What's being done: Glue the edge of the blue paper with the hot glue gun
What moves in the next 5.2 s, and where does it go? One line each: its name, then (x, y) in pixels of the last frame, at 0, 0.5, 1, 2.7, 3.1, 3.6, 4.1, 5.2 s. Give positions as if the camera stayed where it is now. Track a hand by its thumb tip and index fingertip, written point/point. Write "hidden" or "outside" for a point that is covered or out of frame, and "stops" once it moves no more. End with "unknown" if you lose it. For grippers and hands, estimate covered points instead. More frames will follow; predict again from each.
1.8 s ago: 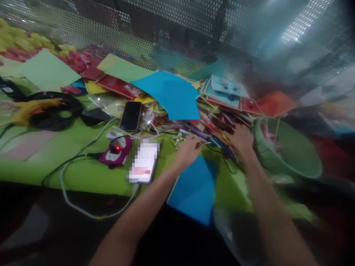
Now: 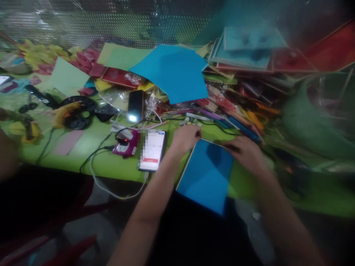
blue paper sheet with stick edging: (206, 176) (206, 176) (206, 176) (216, 173) stops
thin wooden stick: (213, 143) (215, 143) (215, 136) (218, 133) stops
dark blue hot glue gun: (293, 174) (293, 174) (293, 174) (302, 163) (228, 146) (220, 145) stops
left hand: (197, 137)/(200, 138) (197, 137)/(199, 139) (195, 137)/(199, 135) (201, 166)/(205, 155) stops
right hand: (226, 146)/(222, 146) (234, 145)/(234, 148) (236, 141)/(235, 143) (292, 175)/(284, 166) (218, 154)/(222, 155) (213, 152)/(223, 159) (212, 152)/(222, 159) (213, 151)/(220, 157)

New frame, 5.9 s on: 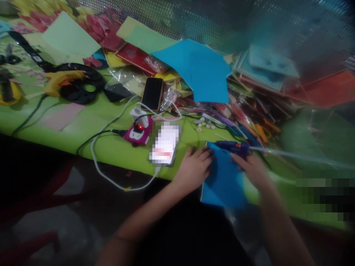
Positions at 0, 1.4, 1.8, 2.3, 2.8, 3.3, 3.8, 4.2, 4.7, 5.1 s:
dark blue hot glue gun: (236, 149) (239, 150) (245, 151) (250, 152) (248, 152) (244, 152) (244, 152) (254, 154) (249, 153) (252, 153)
left hand: (211, 167)/(216, 158) (212, 168)/(217, 160) (212, 167)/(217, 159) (212, 167)/(216, 159) (212, 167)/(217, 159) (211, 167)/(216, 159) (212, 167)/(216, 160) (213, 167)/(216, 160) (217, 168)/(220, 159) (220, 169)/(224, 161)
right hand: (230, 154)/(233, 163) (233, 155)/(236, 161) (238, 156)/(244, 166) (244, 157)/(251, 169) (241, 158)/(247, 166) (238, 156)/(241, 162) (239, 156)/(243, 163) (248, 158)/(256, 172) (243, 158)/(249, 168) (247, 158)/(252, 169)

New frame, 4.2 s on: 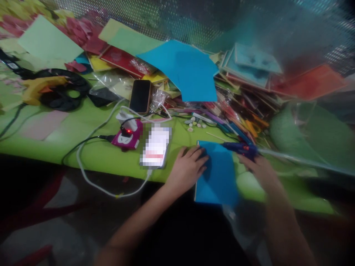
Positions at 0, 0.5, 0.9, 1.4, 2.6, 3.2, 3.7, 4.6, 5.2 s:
dark blue hot glue gun: (244, 150) (240, 150) (244, 149) (249, 151) (254, 154) (245, 151) (247, 152) (256, 153) (244, 151)
left hand: (206, 166)/(209, 158) (210, 167)/(212, 158) (213, 167)/(217, 159) stops
right hand: (238, 155)/(247, 168) (234, 154)/(241, 164) (237, 154)/(244, 165) (243, 157)/(247, 167) (245, 158)/(252, 169) (238, 156)/(243, 166) (240, 157)/(246, 168) (246, 158)/(252, 170) (238, 156)/(241, 166)

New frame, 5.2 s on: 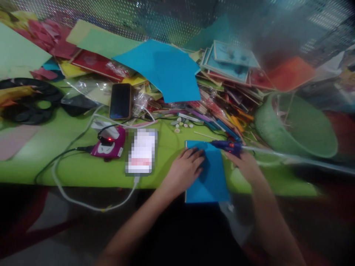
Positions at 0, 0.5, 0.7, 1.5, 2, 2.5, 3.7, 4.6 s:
thin wooden stick: (206, 136) (206, 136) (206, 136) (206, 136) (206, 136) (206, 136) (200, 142) (199, 142)
dark blue hot glue gun: (230, 148) (238, 149) (266, 155) (266, 161) hidden hidden (265, 161) (265, 161)
left hand: (202, 168)/(205, 159) (202, 168)/(205, 159) (200, 167)/(204, 158) (198, 167)/(205, 158) (197, 166)/(204, 158) (200, 168)/(205, 159) (199, 162)/(199, 155) (198, 160)/(197, 148)
right hand: (226, 153)/(230, 161) (232, 154)/(237, 162) (258, 156)/(252, 162) (273, 150)/(270, 150) (234, 108)/(236, 94) (226, 136)/(223, 136) (212, 141)/(214, 143) (209, 142)/(211, 144)

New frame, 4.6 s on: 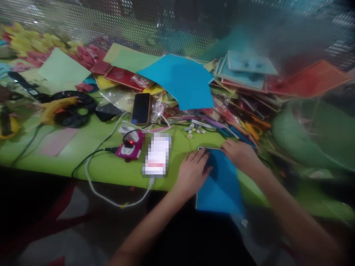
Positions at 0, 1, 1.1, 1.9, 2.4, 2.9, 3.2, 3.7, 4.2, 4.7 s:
blue paper sheet with stick edging: (219, 180) (218, 180) (218, 180) (219, 180) (218, 181) (218, 181) (218, 181) (218, 181) (224, 180) (216, 173)
thin wooden stick: (211, 148) (217, 149) (217, 149) (217, 149) (215, 149) (215, 149) (215, 149) (215, 149) (216, 148) (192, 151)
left hand: (210, 166)/(210, 154) (210, 165)/(210, 151) (209, 165)/(211, 151) (201, 157)/(202, 147) (202, 158)/(202, 147) (197, 152)/(198, 144) (200, 150)/(200, 145) (203, 146)/(204, 149) (200, 148)/(202, 150) (183, 163)/(185, 156)
right hand: (222, 148)/(224, 151) (234, 159)/(226, 152) (234, 159)/(226, 152) (235, 159)/(228, 151) (229, 159)/(225, 151) (235, 160)/(231, 149) (241, 159)/(238, 149) (246, 159)/(241, 148) stops

